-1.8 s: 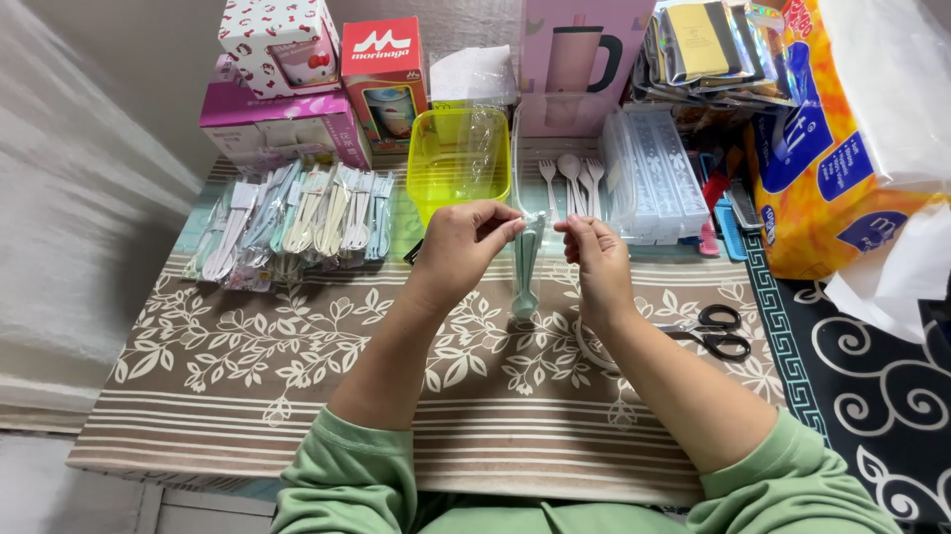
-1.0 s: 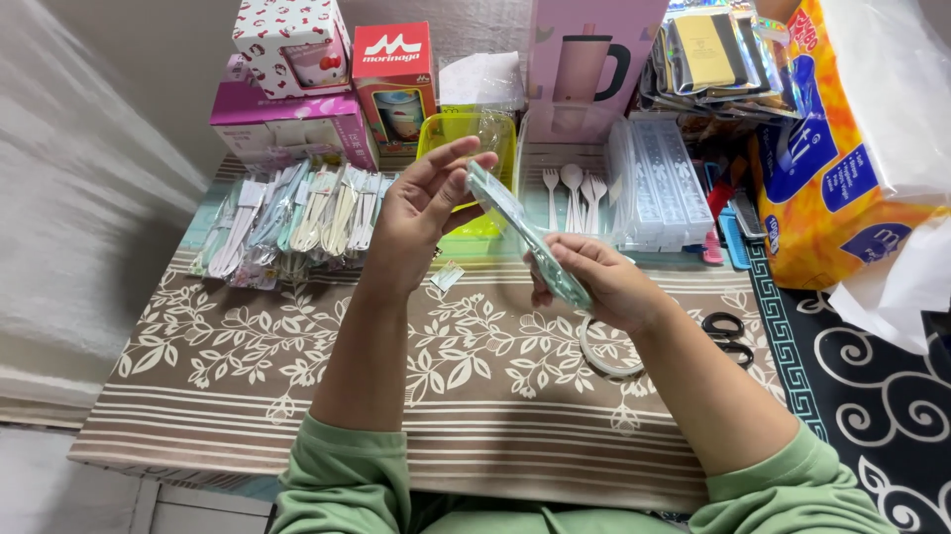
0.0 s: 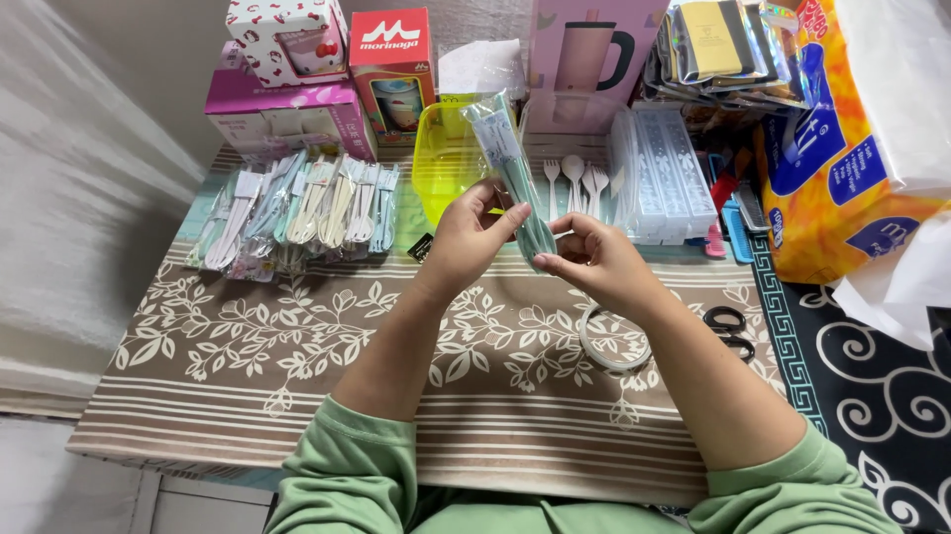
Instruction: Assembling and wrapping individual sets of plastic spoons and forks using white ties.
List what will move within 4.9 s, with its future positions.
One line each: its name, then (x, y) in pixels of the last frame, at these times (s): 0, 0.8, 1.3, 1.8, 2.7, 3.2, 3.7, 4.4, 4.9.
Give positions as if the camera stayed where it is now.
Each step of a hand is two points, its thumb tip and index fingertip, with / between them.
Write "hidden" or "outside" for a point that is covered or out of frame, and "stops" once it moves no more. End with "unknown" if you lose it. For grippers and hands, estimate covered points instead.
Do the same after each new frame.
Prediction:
wrapped mint green cutlery set: (513, 178) (313, 187) stops
clear plastic sleeve: (490, 139) (490, 139) (490, 139) (493, 143) (523, 170) (480, 312) (468, 324) (452, 318) (452, 326)
white plastic spoon: (574, 181) (574, 181) (574, 181) (574, 181) (574, 181) (574, 181) (574, 181) (581, 150) (586, 129)
left hand: (526, 205)/(519, 192) (305, 194)/(290, 184) (440, 213)/(437, 194) (475, 174)/(470, 176) (504, 198)/(502, 183) (441, 233)/(444, 234) (467, 319)/(441, 259) (467, 292)/(439, 243) (479, 276)/(466, 240)
right hand: (545, 263)/(547, 240) (538, 263)/(537, 229) (599, 226)/(598, 203) (603, 240)/(598, 226) (548, 253)/(545, 239) (508, 350)/(516, 352) (606, 189)/(595, 166) (565, 225)/(572, 174) (588, 171)/(609, 133)

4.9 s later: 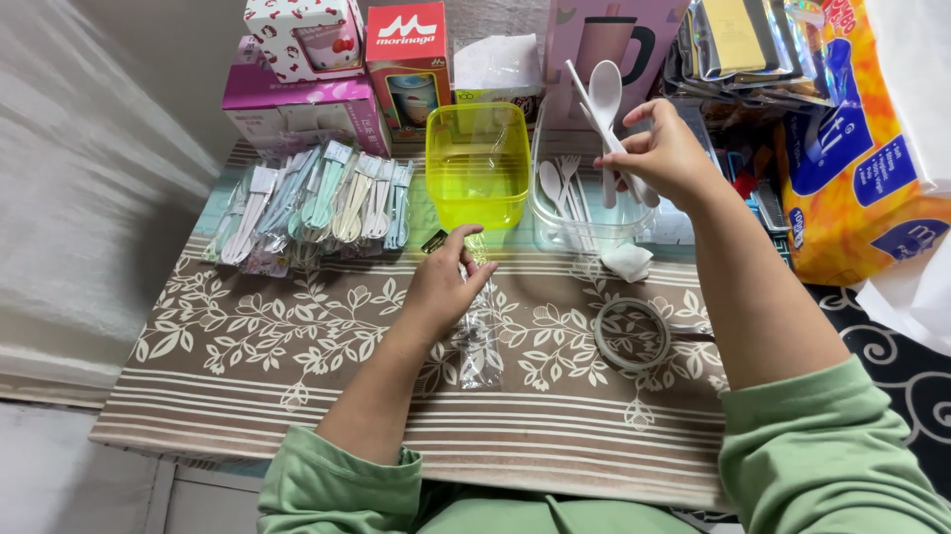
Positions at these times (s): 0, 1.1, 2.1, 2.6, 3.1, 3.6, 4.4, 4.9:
clear plastic sleeve: (478, 319) (489, 293) (498, 296) stops
white plastic spoon: (606, 122) (550, 301) (541, 301) (550, 290) (554, 292) (540, 262) (541, 271) (554, 279)
white plastic fork: (630, 175) (578, 337) stops
white plastic chopstick: (594, 116) (572, 312) stops
white plastic chopstick: hidden hidden (602, 146) (579, 310) (569, 337) stops
folded white tissue: (626, 261) (626, 261) (626, 261) (626, 261) (624, 256) (614, 246) (626, 233) (591, 252)
left hand: (494, 270)/(481, 234) (523, 305)/(517, 266) (529, 305)/(532, 293) (540, 319)/(537, 303) (530, 317)/(531, 282) (512, 281)/(535, 245) (515, 285)/(537, 268) (549, 293)/(556, 278)
right hand: (607, 164)/(628, 125) (603, 226)/(590, 212) (611, 178)/(626, 208) (598, 341)/(623, 357) (634, 269)/(635, 263) (620, 259)/(618, 245) (637, 247)/(633, 229) (609, 266)/(597, 252)

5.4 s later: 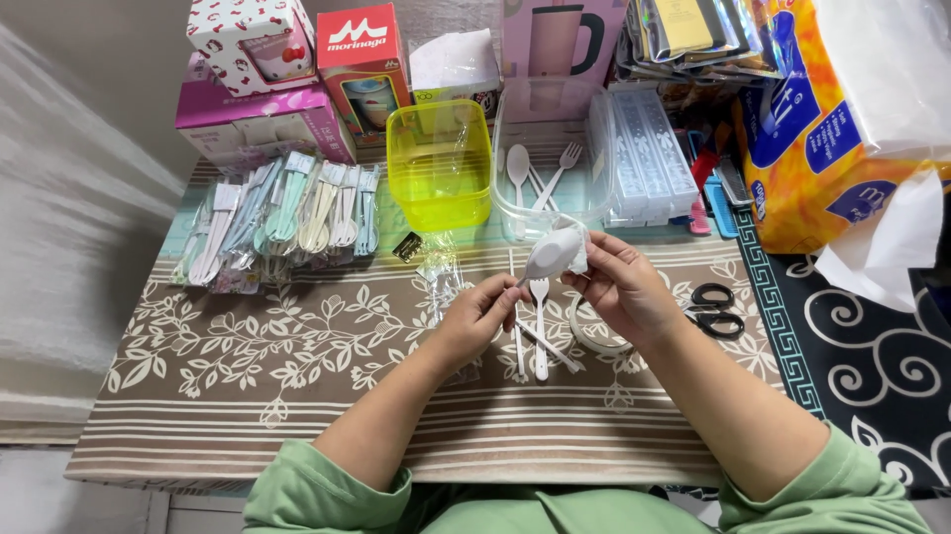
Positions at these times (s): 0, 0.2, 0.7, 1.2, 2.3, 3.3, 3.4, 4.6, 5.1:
white plastic spoon: (532, 273) (537, 280) (542, 283) (539, 285) (539, 284) (532, 272) (552, 263) (496, 271) (480, 264)
folded white tissue: (566, 249) (553, 257) (555, 258) (545, 267) (559, 256) (539, 276) (562, 262) (534, 313) (597, 269)
left hand: (515, 289)/(528, 303) (525, 296)/(534, 326) (534, 304)/(548, 336) (529, 299)/(536, 325) (524, 301)/(535, 328) (522, 292)/(530, 318) (531, 298)/(535, 320) (500, 269)/(499, 270) (484, 261)/(483, 264)
right hand: (587, 248)/(571, 235) (549, 276)/(553, 277) (551, 271)/(557, 269) (542, 283)/(536, 283) (561, 275)/(563, 271) (549, 273)/(545, 260) (562, 256)/(561, 243) (530, 293)/(540, 308) (567, 277)/(572, 238)

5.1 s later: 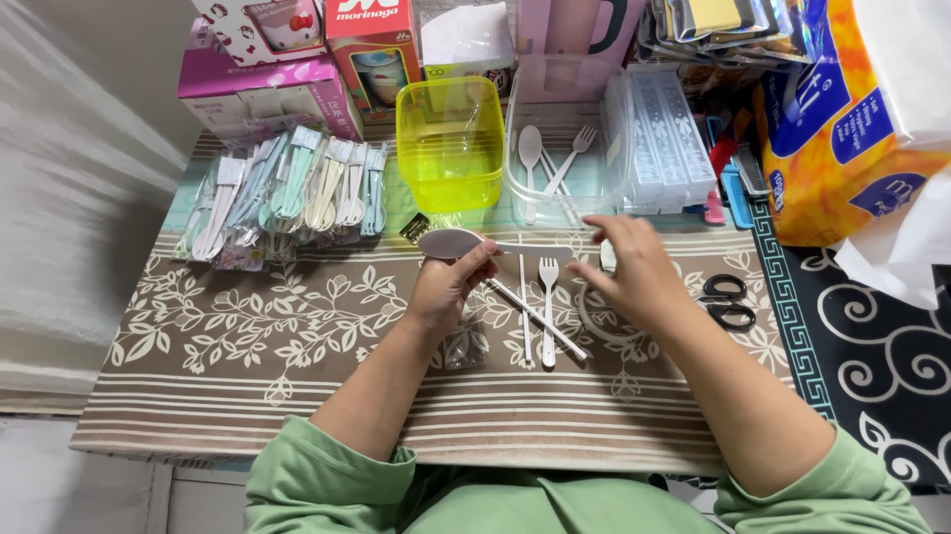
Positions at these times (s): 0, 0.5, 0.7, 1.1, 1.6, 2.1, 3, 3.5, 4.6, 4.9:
clear plastic sleeve: (464, 334) (460, 299) (460, 299) (451, 272) (445, 270) (442, 268) (441, 274) (453, 299) (463, 305) (461, 305)
white plastic spoon: (487, 248) (589, 233) (579, 253) (604, 226) (606, 226) (614, 231) (583, 244) (548, 260) (506, 286) (481, 298)
left hand: (493, 245)/(491, 248) (462, 258)/(431, 263) (455, 253)/(431, 253) (468, 253)/(477, 235) (480, 239)/(477, 239) (486, 246)/(486, 242) (517, 267)/(523, 251) (508, 282)/(506, 273) (521, 280)/(520, 266) (503, 283)/(506, 266)
right hand: (576, 263)/(582, 223) (615, 233)/(610, 229) (607, 236)/(591, 237) (647, 225)/(622, 221) (662, 229)/(633, 223) (681, 227)/(650, 226) (633, 229)/(608, 233) (591, 235)/(572, 238) (527, 293)/(532, 271) (581, 256)/(569, 241)

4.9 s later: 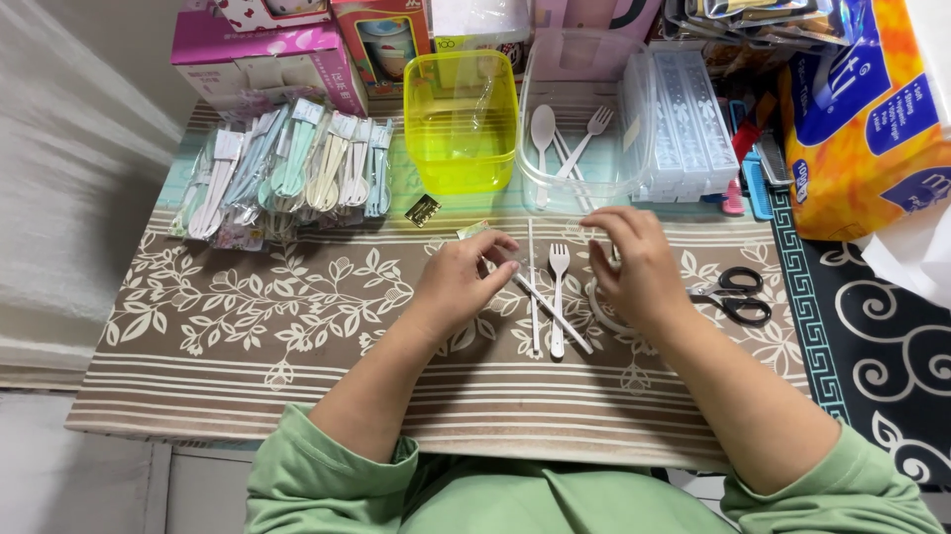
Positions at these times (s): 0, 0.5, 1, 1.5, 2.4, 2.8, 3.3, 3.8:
white plastic spoon: (493, 288) (448, 310) stops
white plastic fork: (557, 300) (557, 300) (541, 303) (551, 267) (563, 269) (558, 261) (580, 240) (596, 228)
white plastic chopstick: (533, 285) (533, 285) (533, 285) hidden hidden hidden (578, 251) (559, 260)
folded white tissue: (627, 241) (614, 236) (588, 231) (600, 211) (580, 229) (575, 242) (646, 201) (596, 230)
left hand: (513, 270)/(516, 252) (564, 327)/(564, 304) (551, 306)/(525, 302) (544, 282)/(542, 273) (555, 283)/(564, 262) (550, 275)/(558, 255) (546, 267)/(549, 279) (552, 271)/(552, 284)
right hand: (594, 244)/(583, 227) (620, 243)/(620, 239) (590, 243)/(585, 234) (600, 228)/(599, 219) (585, 232)/(573, 232) (573, 243)/(573, 220) (643, 195)/(640, 192) (593, 223)/(593, 221)

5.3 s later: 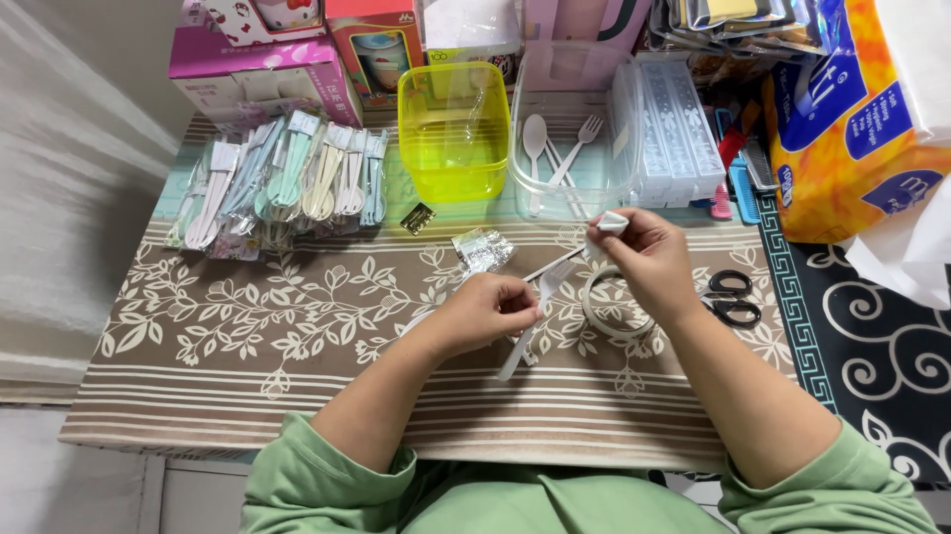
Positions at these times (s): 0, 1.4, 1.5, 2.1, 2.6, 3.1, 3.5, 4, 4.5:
clear plastic sleeve: (468, 270) (466, 291) (469, 287) (479, 296) (480, 293) (484, 301) (488, 294) (490, 290) (582, 257)
white plastic spoon: (422, 319) (458, 300) (459, 299) (473, 303) (477, 298) (476, 308) (480, 300) (471, 293) (558, 265)
white plastic fork: (532, 319) (593, 223) (599, 220) (621, 213) (607, 225) (548, 265) (536, 269) (504, 284) (580, 260)
left hand: (537, 313)/(536, 317) (483, 283)/(476, 266) (488, 280)/(486, 265) (496, 272)/(500, 261) (496, 271)/(501, 261) (510, 275)/(513, 267) (508, 265)/(511, 258) (515, 252)/(513, 237) (503, 250)/(506, 234)
right hand: (586, 232)/(589, 220) (631, 211)/(619, 209) (639, 207)/(625, 207) (681, 193)/(662, 195) (664, 197)/(646, 200) (589, 237)/(577, 237) (575, 242)/(592, 234) (551, 267)/(546, 262) (625, 248)/(615, 238)

